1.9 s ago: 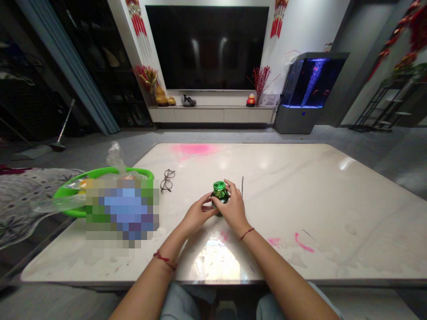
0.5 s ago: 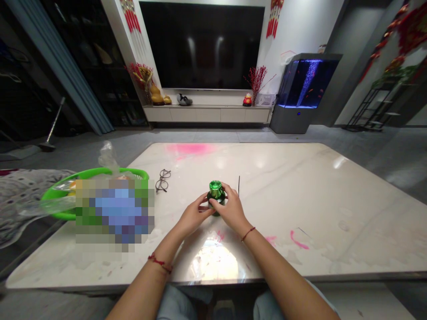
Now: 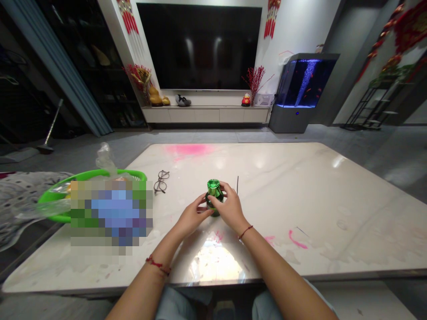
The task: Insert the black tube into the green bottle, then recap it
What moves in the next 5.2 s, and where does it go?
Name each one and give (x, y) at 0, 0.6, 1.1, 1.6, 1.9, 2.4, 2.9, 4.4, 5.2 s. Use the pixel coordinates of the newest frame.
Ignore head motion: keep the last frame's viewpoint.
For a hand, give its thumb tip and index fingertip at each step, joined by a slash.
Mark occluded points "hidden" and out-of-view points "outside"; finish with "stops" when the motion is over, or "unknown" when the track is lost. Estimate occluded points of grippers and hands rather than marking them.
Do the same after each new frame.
shiny green cap: (213, 188) (219, 185) (226, 187) (231, 194) (233, 198) (233, 202) (231, 205) (238, 209) (239, 208)
left hand: (213, 210)/(211, 193) (213, 211)/(211, 193) (214, 210)/(211, 193) (214, 210)/(211, 192) (215, 211)/(211, 191) (214, 212)/(209, 192) (214, 213)/(209, 192) (230, 213)/(238, 204) (231, 213)/(236, 203)
right hand: (211, 197)/(215, 184) (216, 194)/(220, 181) (222, 196)/(226, 183) (228, 202)/(231, 190) (230, 206)/(232, 193) (232, 211)/(233, 198) (231, 214)/(231, 201) (237, 218)/(233, 204) (240, 218)/(236, 203)

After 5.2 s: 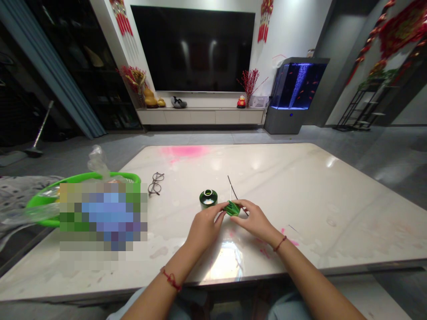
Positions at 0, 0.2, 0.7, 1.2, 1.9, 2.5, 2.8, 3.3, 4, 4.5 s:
shiny green cap: (232, 209) (232, 207) (231, 206) (230, 205) (229, 206) (230, 203) (229, 202) (243, 191) (260, 189) (263, 192)
right hand: (233, 218)/(230, 204) (233, 216)/(230, 201) (233, 213)/(231, 198) (231, 211)/(231, 196) (228, 212)/(229, 198) (230, 208)/(233, 198) (230, 209)/(232, 197) (241, 195)/(247, 187) (257, 192)/(262, 185) (261, 194)/(265, 188)

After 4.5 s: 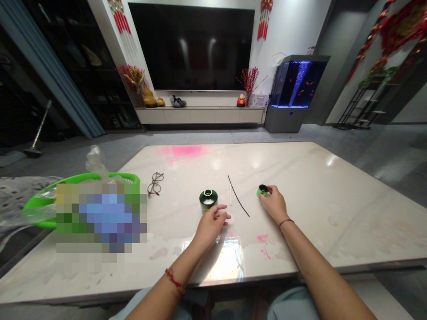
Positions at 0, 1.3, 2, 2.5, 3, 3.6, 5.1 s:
thin white tube: (231, 196) (231, 196) (231, 196) (231, 196) (232, 192) (233, 188) (213, 188)
left hand: (225, 213)/(227, 207) (208, 200)/(200, 191) (209, 206)/(205, 193) (209, 208)/(205, 194) (209, 208)/(205, 194) (209, 208)/(205, 194) (215, 208)/(208, 193)
right hand: (261, 193)/(265, 188) (234, 205)/(228, 200) (233, 204)/(227, 201) (228, 206)/(227, 208) (226, 204)/(223, 205) (236, 187)/(236, 187) (218, 190)/(216, 188)

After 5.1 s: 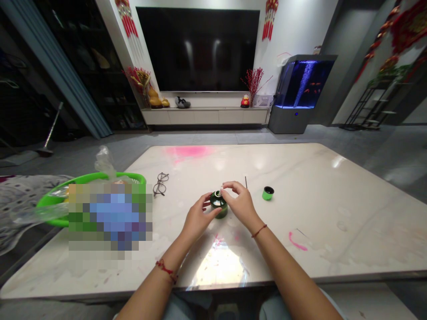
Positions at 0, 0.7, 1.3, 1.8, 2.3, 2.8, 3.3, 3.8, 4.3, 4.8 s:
thin black tube: (246, 185) (246, 185) (246, 185) (246, 185) (246, 185) (246, 185) (246, 185) (248, 193) (245, 194) (232, 195)
right hand: (224, 191)/(222, 189) (222, 192)/(219, 191) (221, 192)/(218, 191) (221, 192)/(218, 191) (221, 192)/(218, 190) (221, 192)/(218, 191) (223, 189)/(221, 185) (250, 196)/(251, 196) (257, 204)/(254, 205) (246, 208)/(245, 210)

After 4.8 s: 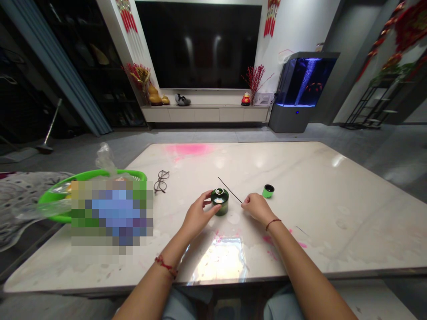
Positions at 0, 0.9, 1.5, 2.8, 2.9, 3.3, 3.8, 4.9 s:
thin black tube: (232, 193) (244, 181) (249, 177) (245, 178) (247, 175) (253, 168) (246, 168) (227, 181)
left hand: (219, 205)/(215, 192) (218, 201)/(217, 200) (216, 201)/(216, 203) (212, 198)/(211, 197) (214, 199)/(211, 195) (217, 203)/(214, 194) stops
right hand: (246, 206)/(245, 208) (232, 193)/(233, 191) (233, 188)/(232, 188) (252, 174)/(254, 176) (255, 172)/(257, 173) (263, 164)/(265, 165) (252, 166)/(252, 165) (229, 179)/(229, 178)

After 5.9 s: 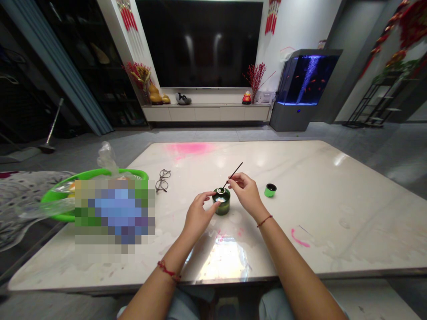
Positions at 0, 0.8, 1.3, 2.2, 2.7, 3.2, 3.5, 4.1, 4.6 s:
dark green glass bottle: (222, 201) (222, 201) (221, 201) (221, 201) (221, 201) (219, 199) (219, 198) (220, 188) (221, 180)
thin black tube: (228, 181) (228, 182) (228, 182) (228, 182) (228, 182) (227, 182) (227, 180) (228, 172) (229, 165)
left hand: (219, 202)/(217, 195) (218, 202)/(217, 195) (219, 202)/(215, 194) (217, 203)/(214, 194) (216, 203)/(214, 192) (214, 206)/(214, 193) (212, 207)/(213, 197) (204, 200)/(208, 201) (205, 199)/(208, 200)
right hand: (229, 180)/(229, 180) (227, 187)/(228, 186) (230, 190)/(230, 190) (227, 203)/(228, 193) (222, 209)/(224, 193) (216, 210)/(221, 196) (214, 210)/(222, 199) (213, 197)/(225, 189) (214, 189)/(225, 185)

